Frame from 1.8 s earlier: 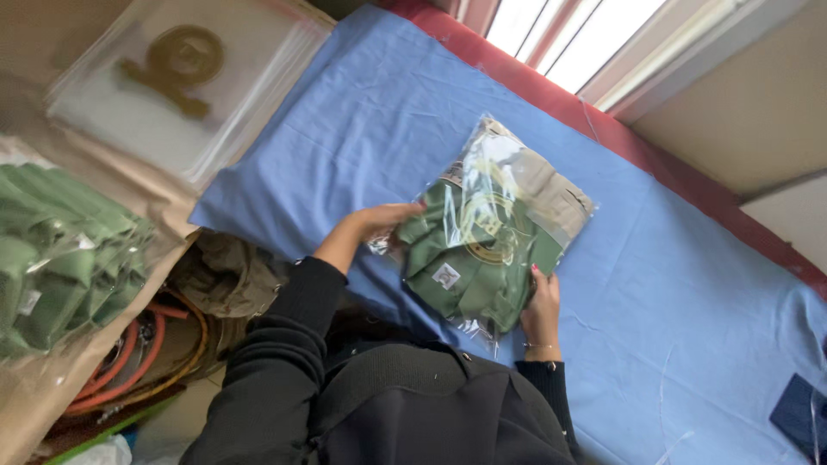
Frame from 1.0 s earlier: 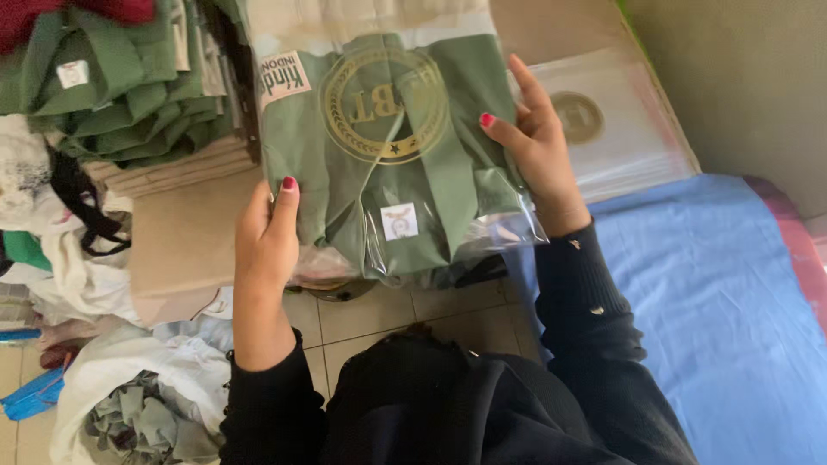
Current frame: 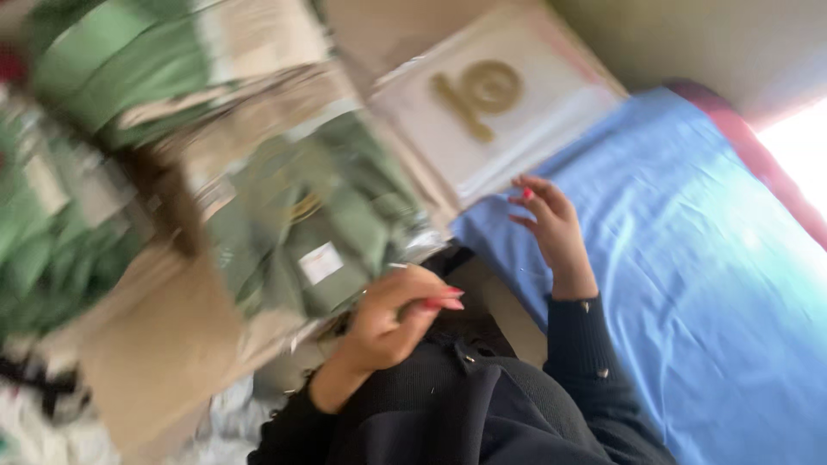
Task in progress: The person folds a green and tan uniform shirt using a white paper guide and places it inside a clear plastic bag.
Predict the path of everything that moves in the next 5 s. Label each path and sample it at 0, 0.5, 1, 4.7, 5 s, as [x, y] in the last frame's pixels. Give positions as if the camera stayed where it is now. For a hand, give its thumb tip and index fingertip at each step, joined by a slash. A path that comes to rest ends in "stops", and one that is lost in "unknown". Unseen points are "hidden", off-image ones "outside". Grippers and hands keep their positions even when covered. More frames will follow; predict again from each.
green and tan uniform shirt: hidden hidden hidden [726, 269] [666, 289]
left hand: [428, 301]/[446, 292] [649, 394]/[661, 381] outside [558, 194]/[559, 189] [517, 193]/[510, 186]
right hand: [528, 195]/[520, 183] outside outside outside [642, 243]/[653, 231]

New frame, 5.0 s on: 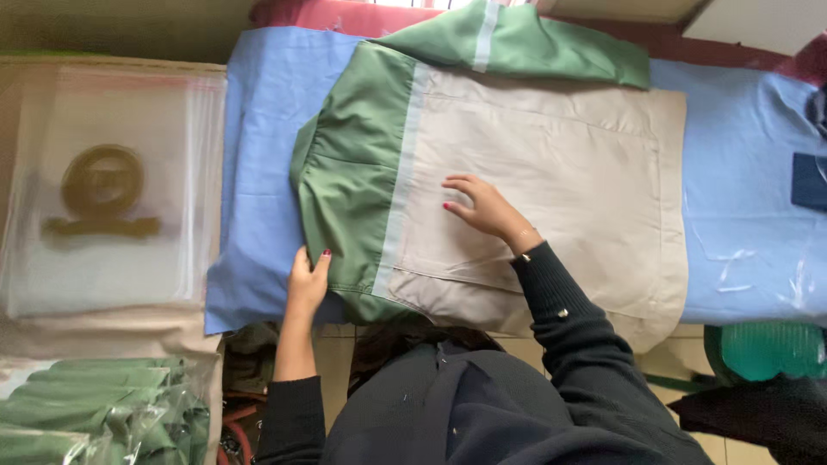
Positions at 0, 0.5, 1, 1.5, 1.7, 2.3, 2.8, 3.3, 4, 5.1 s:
green and tan uniform shirt: [498, 194] [480, 197] [468, 202] [504, 154] [472, 158] [482, 176] [478, 172] [469, 166] stops
white cardboard folding guide: hidden hidden hidden hidden hidden hidden hidden hidden outside [778, 76]
left hand: [325, 251]/[315, 243] [355, 99]/[346, 69] [407, 77]/[392, 39] outside outside [277, 193]/[261, 204] [308, 225]/[291, 217] [397, 200]/[378, 166] [508, 168]/[484, 142] [583, 157]/[580, 152]
right hand: [449, 207]/[446, 186] [656, 189]/[676, 178] [658, 103]/[668, 112] [761, 1]/outside outside [692, 225]/[707, 219] [666, 263]/[698, 272] [524, 228]/[543, 202] outside [762, 122]/[775, 112]

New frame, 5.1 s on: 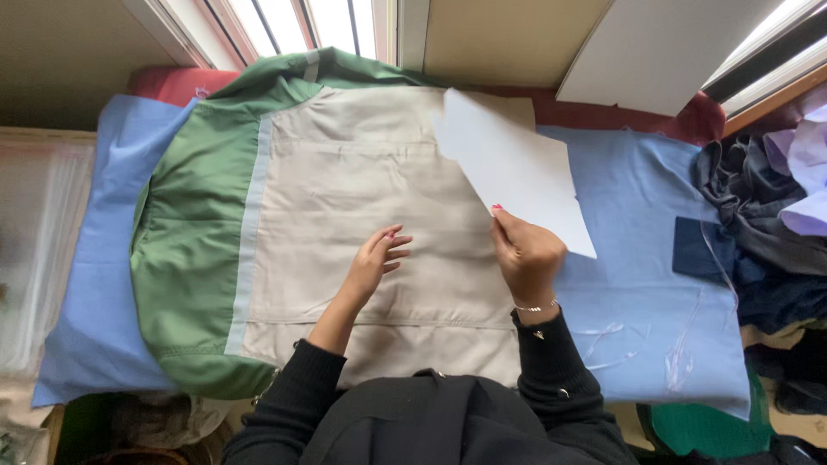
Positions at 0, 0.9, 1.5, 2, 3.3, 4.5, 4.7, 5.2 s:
white cardboard folding guide: [514, 171] [437, 216] [304, 193] [320, 193] [233, 214] [221, 220] [221, 220] [203, 222]
white cardboard folding guide: hidden [496, 181] outside [503, 113] stops
left hand: [388, 236]/[400, 226] [351, 227]/[356, 199] [257, 256]/[234, 232] [263, 260]/[242, 239] [125, 221]/[134, 219] [132, 222]/[113, 202] [136, 224]/[112, 207] [151, 388]/[159, 395]
right hand: [495, 217]/[497, 210] [545, 218]/[545, 211] [763, 36]/[763, 34] [640, 70]/[685, 59] [287, 235]/[293, 213] [296, 241]/[319, 232] [300, 242]/[317, 233] [300, 245]/[309, 234]

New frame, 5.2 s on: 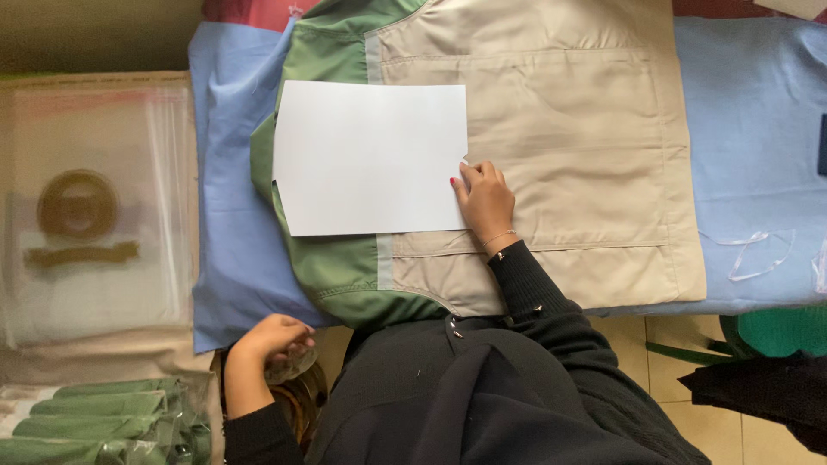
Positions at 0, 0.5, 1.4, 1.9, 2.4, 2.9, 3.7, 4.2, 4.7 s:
green and tan uniform shirt: [481, 152] [474, 160] [478, 161] [493, 112] [491, 112] [468, 128] [460, 147] [468, 138] [468, 138]
white cardboard folding guide: [371, 158] [304, 131] stops
left hand: [306, 328]/[311, 334] [379, 321]/[365, 304] [222, 388]/[261, 315] [331, 67]/[303, 34] [309, 232]/[248, 220] [282, 202]/[238, 176] [287, 224]/[237, 208] [428, 216]/[419, 183] [389, 205]/[389, 181]
right hand: [455, 181]/[461, 169] [467, 308]/[458, 277] [677, 276]/[663, 264] [673, 145]/[717, 124] [683, 183]/[721, 172] [681, 170]/[698, 169] [658, 184]/[690, 188] [498, 210]/[513, 175] [553, 129]/[591, 91]

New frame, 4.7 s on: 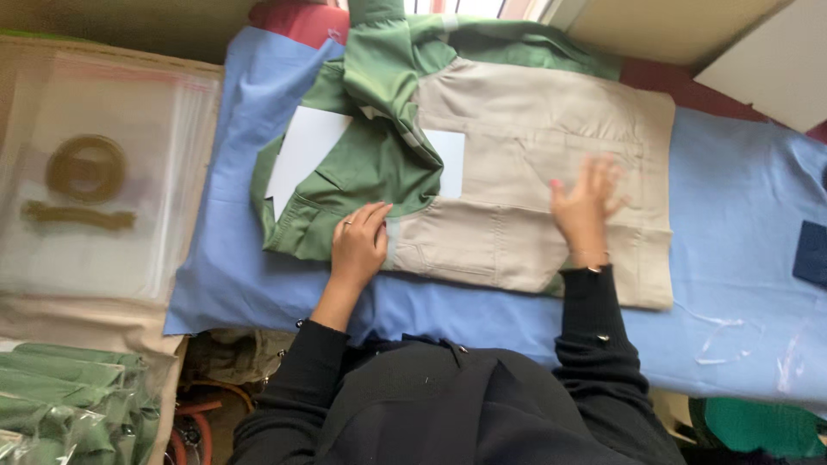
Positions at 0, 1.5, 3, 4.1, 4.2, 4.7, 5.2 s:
white cardboard folding guide: [317, 145] [317, 145] [317, 145] [352, 161] [352, 159] [369, 150] [416, 129]
left hand: [386, 228]/[389, 206] [341, 211]/[333, 181] [450, 152]/[450, 148] [261, 168]/[247, 179] [252, 182]/[252, 188] [277, 171]/[255, 143] [381, 146]/[381, 140]
right hand: [552, 183]/[591, 155] [633, 131]/[636, 145] [476, 241]/[474, 233] [453, 156]/[465, 139] [456, 158]/[468, 154] [461, 165]/[465, 149] [466, 158]/[464, 143]

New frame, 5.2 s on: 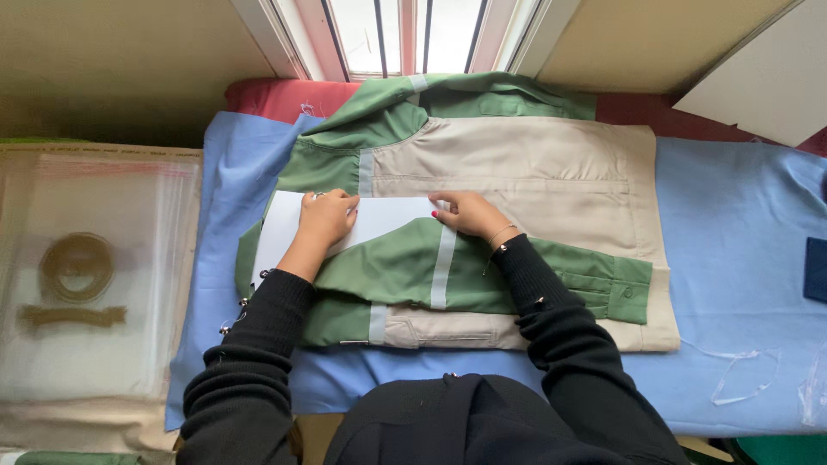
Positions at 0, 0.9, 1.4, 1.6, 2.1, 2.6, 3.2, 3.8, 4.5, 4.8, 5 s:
green and tan uniform shirt: [459, 232] [441, 234] [453, 227] [451, 224] [450, 255] [464, 247] [466, 260] [446, 259] [462, 256] [459, 260] [454, 268]
white cardboard folding guide: [355, 226] [374, 216] stops
left hand: [355, 212]/[355, 205] [326, 131]/[313, 130] [321, 129]/[320, 133] [327, 144]/[318, 142] [294, 239]/[305, 230] [361, 196]/[333, 175] [396, 228]/[386, 195] [369, 275]/[371, 264] [400, 207]/[401, 196] [349, 330]/[380, 275] [327, 295]/[379, 285]
right hand: [439, 215]/[435, 199] [543, 141]/[545, 136] [579, 137]/[574, 132] [586, 132]/[582, 135] [635, 265]/[616, 251] [548, 207]/[552, 203] [579, 238]/[611, 218] [589, 196]/[593, 183] [648, 449]/[622, 409] outside outside

